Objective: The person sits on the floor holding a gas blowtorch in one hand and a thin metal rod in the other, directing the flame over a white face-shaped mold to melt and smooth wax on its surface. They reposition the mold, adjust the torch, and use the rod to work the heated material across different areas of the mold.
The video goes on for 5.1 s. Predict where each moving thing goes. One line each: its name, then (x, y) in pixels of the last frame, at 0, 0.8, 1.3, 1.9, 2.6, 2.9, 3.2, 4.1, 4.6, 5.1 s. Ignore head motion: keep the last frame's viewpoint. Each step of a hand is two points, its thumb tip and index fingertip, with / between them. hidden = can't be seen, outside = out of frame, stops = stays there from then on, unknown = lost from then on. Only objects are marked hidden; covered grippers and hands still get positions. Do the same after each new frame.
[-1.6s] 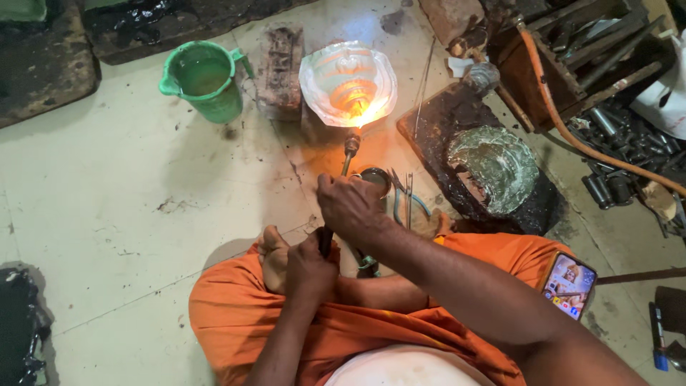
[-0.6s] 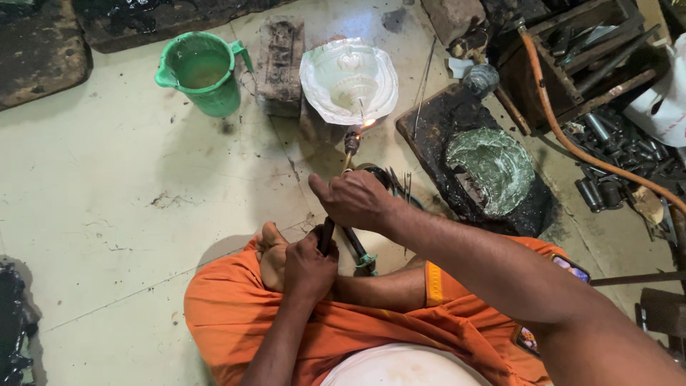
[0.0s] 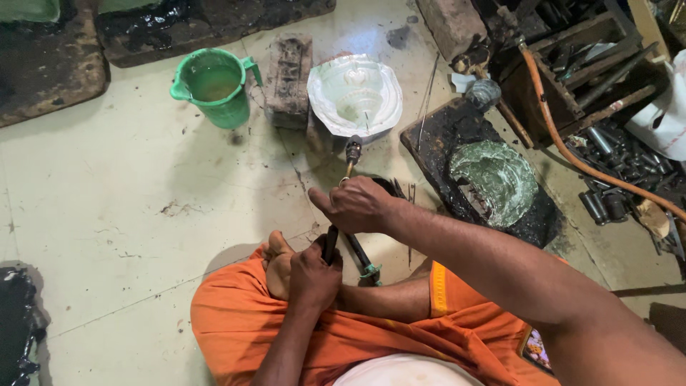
gas blowtorch with brass neck and dark handle: (344, 188) (341, 195) (343, 197) (343, 197) (342, 207) (343, 205) (340, 203) stops
long thin metal rod: (427, 102) (427, 102) (427, 102) (427, 102) (429, 90) (433, 102) (442, 117) (402, 178) (400, 165) (403, 159)
right hand: (331, 207)/(324, 192) (319, 220)/(322, 195) (331, 216)/(340, 211) (327, 222)/(336, 206) (401, 149)/(404, 131) (422, 142)/(431, 130) (432, 156)/(432, 146) (438, 225)/(428, 198) (439, 222)/(431, 195) (444, 219)/(436, 194)

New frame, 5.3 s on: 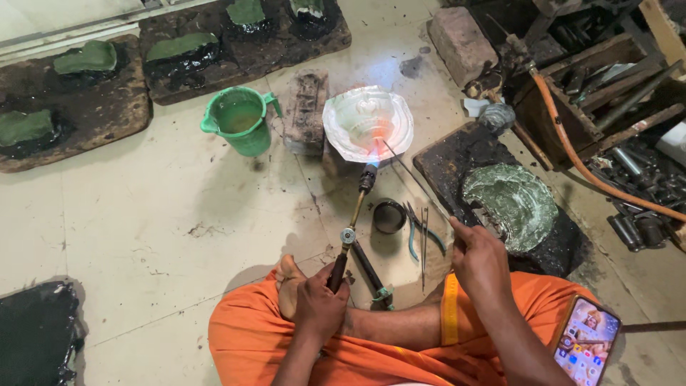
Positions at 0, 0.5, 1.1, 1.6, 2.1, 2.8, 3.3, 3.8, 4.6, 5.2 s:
long thin metal rod: (418, 183) (424, 172) (330, 168) (333, 171) (419, 179) (412, 187) (410, 188) (416, 188) (409, 242) (408, 233)
right hand: (458, 243)/(452, 217) (456, 246)/(452, 214) (344, 243)/(355, 219) (352, 244)/(358, 220) (453, 239)/(452, 222) (449, 245)/(443, 224) (446, 245)/(442, 226) (451, 240)/(447, 225) (411, 284)/(412, 260) (353, 252)/(352, 228)

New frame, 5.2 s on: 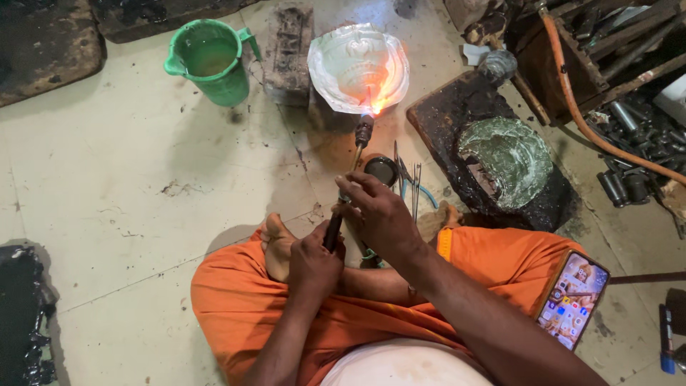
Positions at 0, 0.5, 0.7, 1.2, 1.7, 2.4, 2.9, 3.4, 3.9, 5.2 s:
long thin metal rod: (401, 188) (401, 188) (401, 188) (427, 165) (430, 137) (416, 131) (412, 134) (411, 134) (422, 118) (416, 130)
right hand: (343, 208)/(342, 183) (383, 209)/(394, 179) (397, 235)/(409, 198) (436, 225)/(440, 200) (475, 197)/(473, 181) (467, 189)/(456, 170) (456, 187)/(449, 171) (456, 192)/(450, 174) (462, 171)/(460, 158) (472, 184)/(460, 167)

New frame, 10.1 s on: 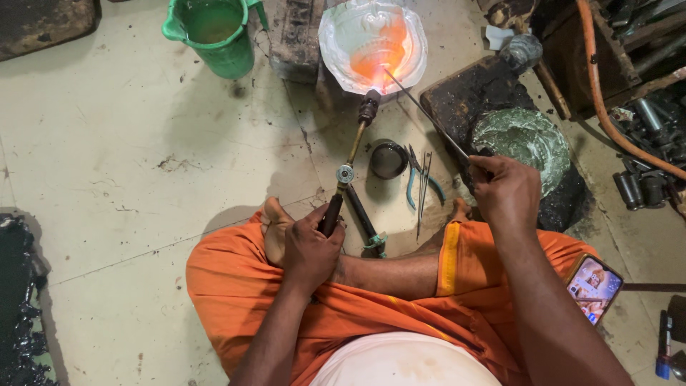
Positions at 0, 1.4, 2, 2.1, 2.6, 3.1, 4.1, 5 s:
gas blowtorch with brass neck and dark handle: (348, 164) (347, 164) (346, 164) (341, 163) (332, 160) (340, 164) stops
long thin metal rod: (428, 115) (431, 111) (431, 107) (432, 107) (437, 111) (437, 102) (429, 104) (426, 110)
right hand: (476, 169)/(472, 155) (488, 156)/(483, 147) (491, 152)/(485, 144) (490, 150)/(483, 139) (501, 144)/(495, 138) (507, 140)/(496, 136) (491, 144)/(484, 139) (470, 159)/(469, 149)

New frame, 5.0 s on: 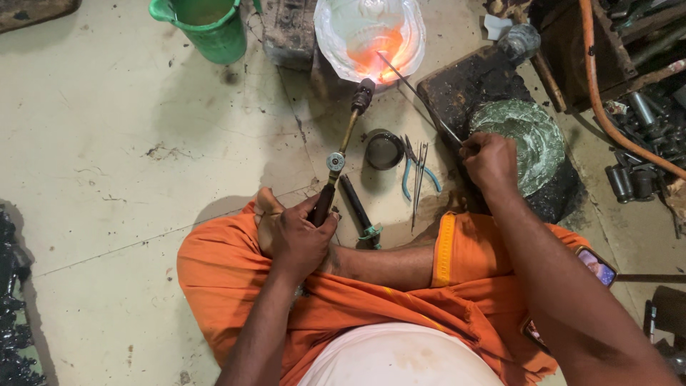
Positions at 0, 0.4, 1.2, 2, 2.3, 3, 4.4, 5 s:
gas blowtorch with brass neck and dark handle: (340, 152) (341, 153) (316, 148) (340, 155) (342, 154) (343, 154) (346, 154) (337, 151)
long thin metal rod: (422, 101) (420, 99) (421, 117) (420, 122) (421, 119) (421, 123) (422, 116) (423, 109)
right hand: (465, 151)/(465, 142) (460, 154)/(459, 144) (459, 174)/(458, 164) (457, 173)/(460, 167) (457, 173)/(460, 166) (458, 178)/(461, 169) (459, 173)/(462, 166) (461, 165)/(461, 158)

